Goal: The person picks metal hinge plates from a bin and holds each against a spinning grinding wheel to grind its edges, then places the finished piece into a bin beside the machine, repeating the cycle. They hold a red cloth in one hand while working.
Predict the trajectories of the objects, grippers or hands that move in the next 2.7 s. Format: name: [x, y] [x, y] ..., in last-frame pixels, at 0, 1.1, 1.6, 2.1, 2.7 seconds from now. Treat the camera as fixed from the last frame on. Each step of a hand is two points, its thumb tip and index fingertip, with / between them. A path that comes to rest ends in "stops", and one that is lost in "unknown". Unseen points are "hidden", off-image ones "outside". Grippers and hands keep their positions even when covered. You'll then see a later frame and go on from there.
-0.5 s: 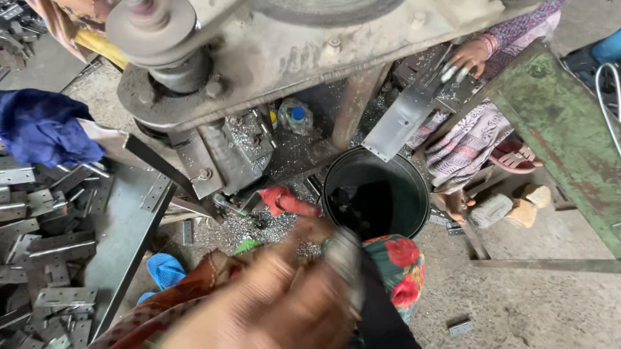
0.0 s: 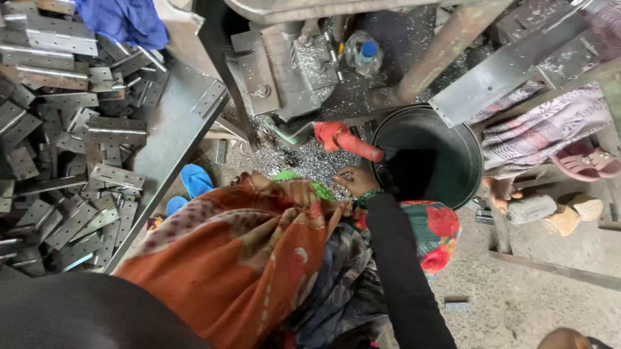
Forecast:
left hand: [338, 181]/[336, 165] [234, 173]/[225, 170] [233, 193]/[235, 180] [225, 198]/[221, 190] [211, 197]/[207, 192]
right hand: [327, 175]/[331, 173] [326, 178]/[327, 174] [328, 179]/[329, 178] [327, 176]/[329, 174] [499, 145]/[552, 141]

